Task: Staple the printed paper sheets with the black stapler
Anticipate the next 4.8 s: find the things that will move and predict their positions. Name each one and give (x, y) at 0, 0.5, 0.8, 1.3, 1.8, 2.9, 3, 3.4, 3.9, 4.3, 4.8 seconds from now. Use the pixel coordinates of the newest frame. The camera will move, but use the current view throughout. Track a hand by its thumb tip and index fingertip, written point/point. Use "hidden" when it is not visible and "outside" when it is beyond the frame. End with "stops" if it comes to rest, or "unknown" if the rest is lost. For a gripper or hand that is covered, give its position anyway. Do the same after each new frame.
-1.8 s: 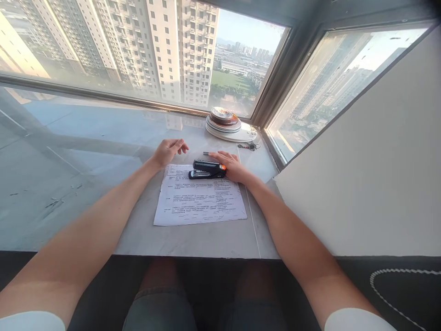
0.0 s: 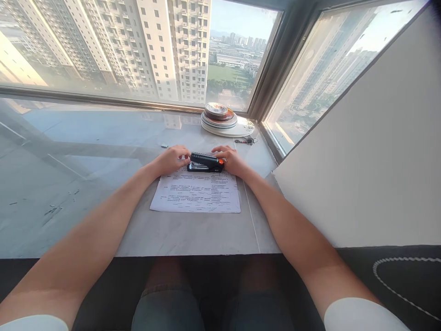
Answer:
black stapler: (206, 163) (201, 169) (206, 160) (216, 151) (213, 158) (207, 163) stops
printed paper sheets: (197, 188) (197, 188) (197, 188) (197, 195) (193, 202) (190, 209) stops
left hand: (190, 162)/(190, 163) (190, 164)/(194, 162) (193, 165)/(192, 165) (192, 164)/(193, 165) (194, 168)/(197, 168) (197, 172)/(192, 176) stops
right hand: (217, 159)/(208, 160) (201, 173)/(194, 161) (209, 160)/(200, 151) (221, 150)/(210, 140) (214, 156)/(203, 148) (207, 163)/(200, 156) (207, 164)/(199, 158) (208, 169)/(198, 162) (207, 171)/(199, 167) stops

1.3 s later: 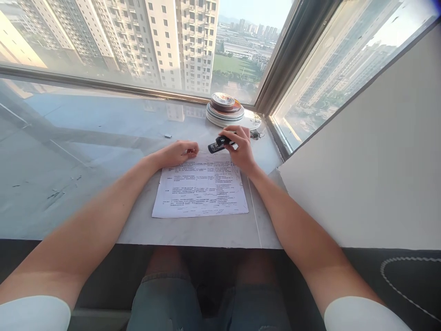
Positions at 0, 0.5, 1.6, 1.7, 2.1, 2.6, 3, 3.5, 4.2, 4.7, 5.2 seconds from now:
black stapler: (220, 143) (217, 150) (211, 156) (211, 157) (209, 158) (209, 157) (208, 158) (208, 157) (208, 157) (212, 156) (227, 132)
printed paper sheets: (201, 187) (197, 194) (193, 201) (193, 203) (194, 203) (193, 203) (192, 204) (192, 203) (193, 202) (194, 202) (202, 187)
left hand: (196, 156)/(197, 157) (197, 160)/(200, 160) (201, 164)/(195, 168) (201, 166)/(194, 169) (202, 166)/(194, 169) (202, 165)/(196, 168) (202, 165)/(196, 168) (203, 166)/(195, 168) (202, 165)/(195, 168) (200, 165)/(195, 168) (199, 157)/(196, 160)
right hand: (226, 142)/(215, 132) (219, 148)/(207, 140) (212, 155)/(204, 148) (212, 157)/(203, 149) (212, 161)/(203, 154) (211, 164)/(203, 159) (212, 165)/(203, 160) (210, 162)/(201, 160) (207, 167)/(201, 164) (214, 158)/(203, 151) (230, 134)/(227, 121)

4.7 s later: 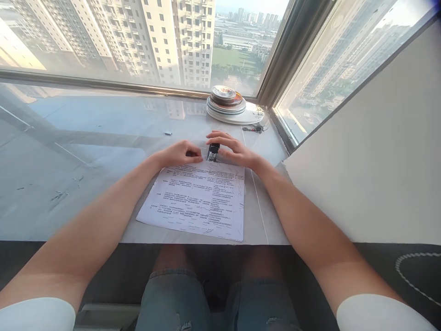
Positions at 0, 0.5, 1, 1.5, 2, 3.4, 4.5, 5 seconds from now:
black stapler: (214, 151) (229, 126) (206, 157) (206, 156) (211, 145) (202, 166) stops
printed paper sheets: (197, 199) (205, 183) stops
small strip of staples: hidden hidden hidden hidden hidden (195, 139) (238, 135) (238, 133)
left hand: (202, 161)/(196, 165) (201, 153)/(198, 156) (187, 133)/(194, 137) (185, 121)/(190, 132) (173, 109)/(185, 123) (197, 139)/(196, 136) (169, 137)/(173, 136) (175, 130)/(178, 131)
right hand: (216, 153)/(204, 146) (232, 128)/(228, 113) (211, 137)/(205, 144) (212, 135)/(212, 150) (212, 148)/(203, 138) (212, 141)/(197, 145) (240, 136)/(238, 133) (199, 170)/(196, 161)

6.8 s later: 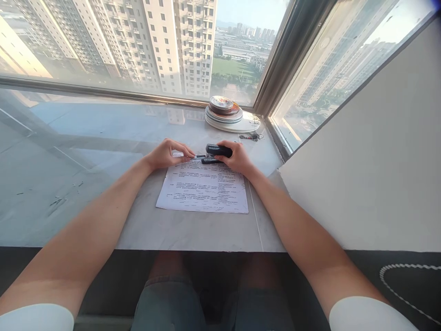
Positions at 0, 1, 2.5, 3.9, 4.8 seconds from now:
black stapler: (218, 154) (222, 172) (208, 171) (221, 150) (221, 150)
left hand: (193, 161)/(194, 160) (179, 130)/(188, 143) (198, 160)/(200, 157) (197, 163)/(198, 157) (197, 164)/(198, 157)
right hand: (214, 157)/(214, 149) (224, 161)/(222, 166) (217, 148)/(213, 146) (218, 146)/(213, 148) (216, 151)/(213, 142)

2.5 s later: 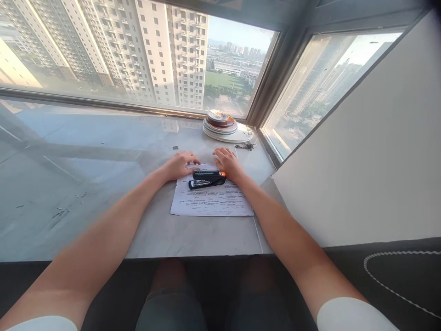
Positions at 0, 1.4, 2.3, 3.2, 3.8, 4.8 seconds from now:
black stapler: (208, 179) (220, 160) stops
printed paper sheets: (212, 192) (212, 192) (209, 198) stops

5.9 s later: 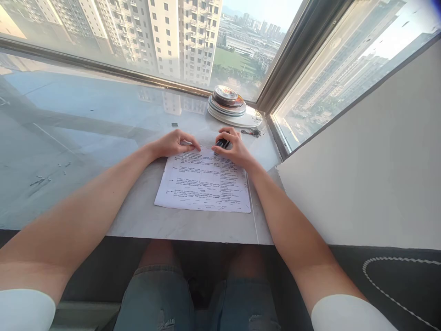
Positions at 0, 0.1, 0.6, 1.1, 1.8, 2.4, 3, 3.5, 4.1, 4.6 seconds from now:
black stapler: (223, 145) (221, 143) (230, 135) (204, 154) (209, 152) (209, 152) (207, 152) (213, 140) (216, 133) (199, 160)
small strip of staples: hidden hidden hidden hidden hidden hidden hidden hidden (188, 132) (193, 140)
left hand: (198, 152)/(200, 152) (198, 152)/(201, 152) (199, 154)/(200, 154) (195, 148)/(198, 150) (194, 147)/(196, 151) (189, 138)/(197, 140) (186, 134)/(194, 134) (183, 111)/(191, 123) (187, 129)/(192, 126) (198, 140)/(200, 135)
right hand: (211, 146)/(216, 145) (213, 141)/(216, 141) (222, 134)/(230, 128) (196, 157)/(203, 147) (220, 142)/(216, 147) (224, 150)/(216, 148) (217, 147)/(211, 144) (212, 145)/(209, 137) (217, 137)/(211, 127) (202, 146)/(196, 148)

